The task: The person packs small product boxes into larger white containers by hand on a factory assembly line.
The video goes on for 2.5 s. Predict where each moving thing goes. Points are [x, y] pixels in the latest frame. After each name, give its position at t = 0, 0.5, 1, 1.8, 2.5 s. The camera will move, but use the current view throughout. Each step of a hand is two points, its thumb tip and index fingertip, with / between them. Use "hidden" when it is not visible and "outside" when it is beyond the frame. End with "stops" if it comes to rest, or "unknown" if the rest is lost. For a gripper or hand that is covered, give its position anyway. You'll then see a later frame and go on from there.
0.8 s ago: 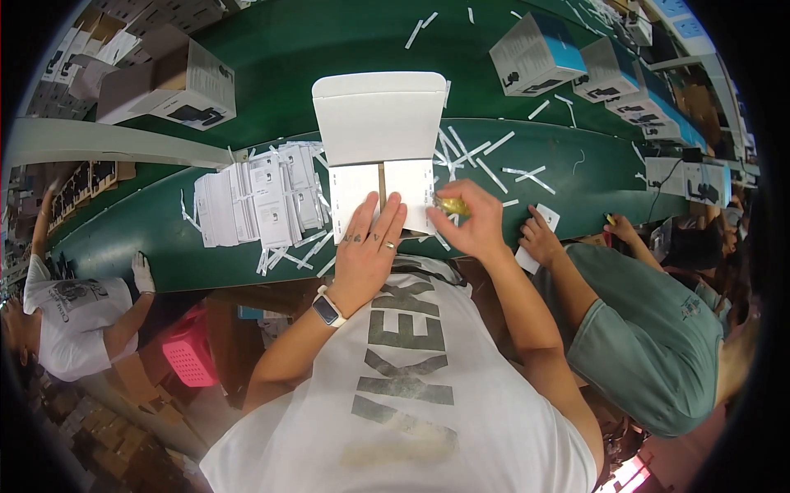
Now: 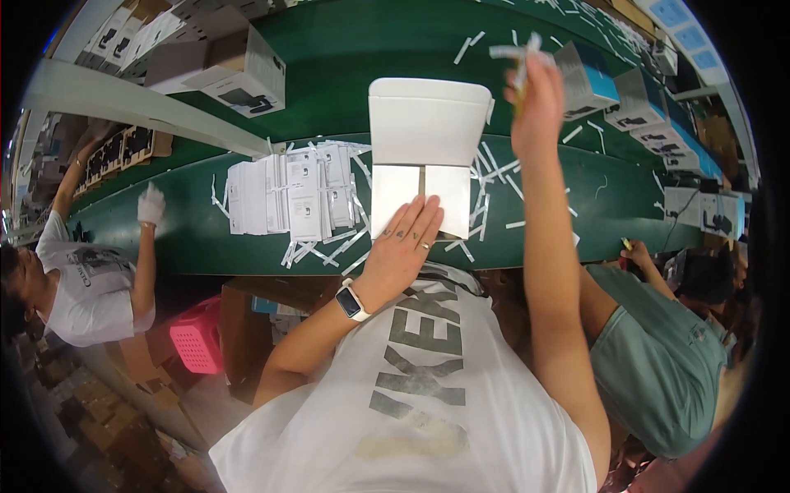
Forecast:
white product box with blue lid: [421, 200] [422, 208] [428, 201] [430, 194] [447, 201]
small yellow hand tool: [520, 94] [438, 224] [522, 202] [478, 249] [486, 217]
left hand: [423, 245]/[439, 212] [417, 259]/[416, 224] [417, 235]/[400, 195] [410, 237]/[420, 211] [451, 243]/[454, 196]
right hand: [504, 68]/[499, 62] [430, 239]/[434, 221] [495, 212]/[512, 167] [473, 239]/[468, 216] [472, 235]/[473, 181]

